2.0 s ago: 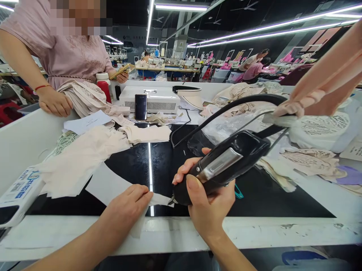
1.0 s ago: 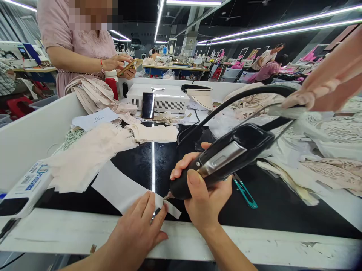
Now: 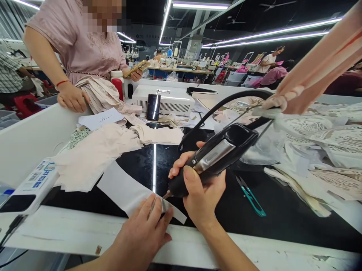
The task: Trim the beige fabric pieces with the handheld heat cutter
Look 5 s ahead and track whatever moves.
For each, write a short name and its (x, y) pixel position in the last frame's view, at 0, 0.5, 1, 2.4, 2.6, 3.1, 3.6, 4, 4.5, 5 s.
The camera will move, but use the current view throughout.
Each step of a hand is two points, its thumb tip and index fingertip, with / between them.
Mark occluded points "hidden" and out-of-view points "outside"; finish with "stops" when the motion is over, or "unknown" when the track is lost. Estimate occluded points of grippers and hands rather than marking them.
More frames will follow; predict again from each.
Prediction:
black handheld heat cutter: (213, 160) (207, 155) (205, 154) (255, 181) (248, 182) (251, 181) (250, 181) (248, 180) stops
beige fabric piece: (132, 193) (132, 193) (132, 194) (149, 202) (149, 202) (144, 196) (134, 200) (129, 199) (127, 198) (125, 198)
left hand: (173, 232)/(170, 207) (172, 232)/(172, 207) (172, 230)/(173, 207) (148, 195)/(152, 185) (148, 196)/(152, 185) (157, 213)/(162, 206) (163, 226)/(171, 216) (164, 222)/(169, 214) (159, 220)/(168, 211) (154, 219)/(167, 210)
right hand: (182, 163)/(196, 152) (178, 159)/(193, 148) (176, 159)/(191, 146) (216, 189)/(227, 163) (211, 188)/(221, 164) (213, 191)/(222, 166) (212, 191)/(221, 166) (210, 191)/(219, 165) (211, 191)/(219, 165) (207, 189)/(217, 164)

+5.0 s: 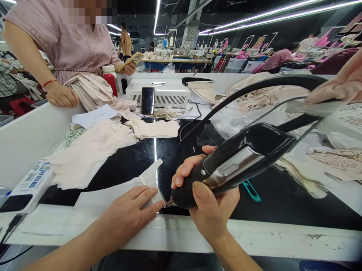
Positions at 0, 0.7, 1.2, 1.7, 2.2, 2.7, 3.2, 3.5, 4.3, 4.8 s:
black handheld heat cutter: (232, 165) (221, 151) (217, 150) (209, 148) (222, 158) (221, 160) (224, 157) (216, 151) (211, 151) (210, 154)
beige fabric piece: (122, 192) (122, 191) (122, 192) (122, 193) (124, 197) (150, 199) (152, 196) (152, 195) (140, 201) (149, 210)
left hand: (151, 210)/(164, 201) (149, 207)/(164, 200) (151, 209)/(163, 201) (157, 215)/(163, 202) (156, 215)/(159, 202) (150, 207)/(157, 199) (149, 210)/(160, 201) (151, 210)/(160, 202) (160, 232)/(163, 205) (151, 196)/(158, 191)
right hand: (192, 177)/(205, 151) (184, 159)/(198, 140) (180, 156)/(195, 138) (175, 155)/(190, 138) (183, 169)/(197, 147) (182, 170)/(197, 148) (183, 166)/(199, 145) (177, 158)/(193, 141) (174, 158)/(190, 142) (174, 161)/(191, 146)

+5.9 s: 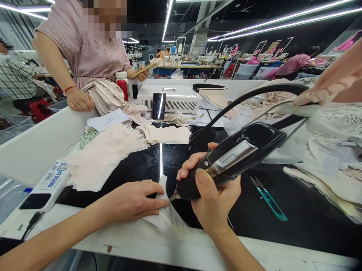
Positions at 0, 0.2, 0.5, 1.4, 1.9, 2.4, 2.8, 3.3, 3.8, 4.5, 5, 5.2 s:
black handheld heat cutter: (230, 160) (226, 160) (222, 156) (230, 135) (230, 130) stops
beige fabric piece: (162, 219) (162, 220) (162, 219) (159, 222) (161, 218) (151, 224) (164, 234) (168, 233) (172, 232) (170, 229) stops
teal thread snips: (268, 199) (268, 199) (268, 199) (268, 199) (268, 199) (275, 197) (302, 235) (232, 236) (211, 231) (200, 223) stops
left hand: (159, 210)/(167, 205) (158, 210)/(167, 205) (158, 210)/(166, 205) (168, 204)/(172, 197) (170, 205)/(165, 209) (173, 204)/(162, 204) (198, 220)/(183, 215) (202, 221)/(191, 219) (200, 227)/(192, 231) (193, 220)/(189, 230) (191, 219)/(186, 231) (192, 221)/(187, 235)
right hand: (196, 165)/(211, 147) (192, 163)/(205, 153) (188, 160)/(201, 155) (207, 154)/(223, 138) (261, 180)/(267, 172) (273, 197)/(271, 203) (299, 230)/(269, 217) (238, 239)/(207, 217) (211, 229)/(191, 217) (202, 222)/(193, 230) stops

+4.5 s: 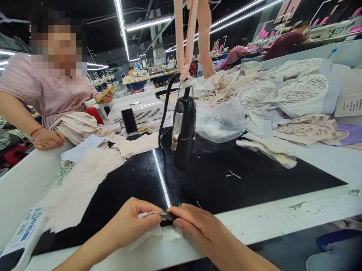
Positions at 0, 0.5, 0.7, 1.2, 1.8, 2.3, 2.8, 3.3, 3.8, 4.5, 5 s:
beige fabric piece: (147, 233) (147, 234) (147, 235) (149, 235) (149, 238) (148, 240) (149, 241) (150, 242) (149, 242) (150, 244) (151, 235)
teal thread snips: (171, 217) (170, 217) (170, 217) (170, 218) (170, 221) (170, 221) (170, 222) (171, 222) (171, 224) (173, 224) (208, 185)
left hand: (164, 216)/(167, 228) (163, 216)/(165, 230) (163, 217)/(165, 233) (165, 221)/(161, 238) (166, 224)/(164, 241) (165, 225)/(156, 239) (165, 226)/(153, 236) (168, 229)/(155, 240) (167, 231)/(153, 239) (172, 232)/(156, 246) (165, 223)/(168, 227)
right hand: (172, 215)/(170, 226) (172, 215)/(170, 227) (171, 214)/(170, 229) (172, 216)/(169, 229) (171, 218)/(173, 235) (171, 219)/(166, 227) (169, 221)/(165, 229) (170, 220)/(167, 233) (170, 222)/(167, 232) (172, 222)/(169, 234) (208, 190)/(201, 182)

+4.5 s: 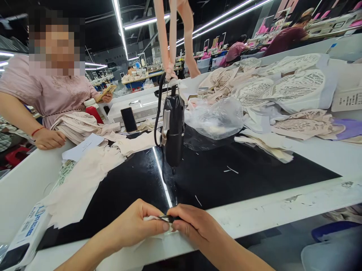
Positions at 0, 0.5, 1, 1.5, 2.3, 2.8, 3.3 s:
beige fabric piece: (150, 236) (151, 229) (148, 220) (128, 203) (136, 144) (135, 145) (140, 143)
teal thread snips: (173, 219) (206, 181) (218, 173) stops
left hand: (171, 225)/(156, 238) (165, 217)/(168, 221) (161, 207)/(164, 210) (126, 182)/(129, 186) (126, 151)/(130, 151) (120, 150)/(128, 145) (135, 147)/(137, 141)
right hand: (171, 216)/(169, 228) (206, 185)/(200, 178) unknown

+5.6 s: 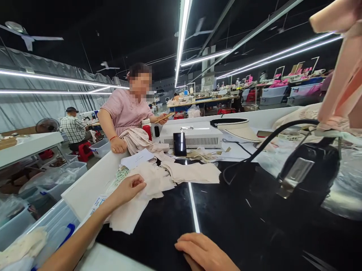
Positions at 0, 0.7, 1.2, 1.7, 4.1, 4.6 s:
beige fabric piece: (137, 196) (164, 241) (170, 242) (179, 246) outside (193, 257)
left hand: (147, 183)/(142, 188) (174, 211)/(163, 224) (182, 213)/(172, 226) (187, 213)/(176, 225) outside (180, 232)/(168, 239)

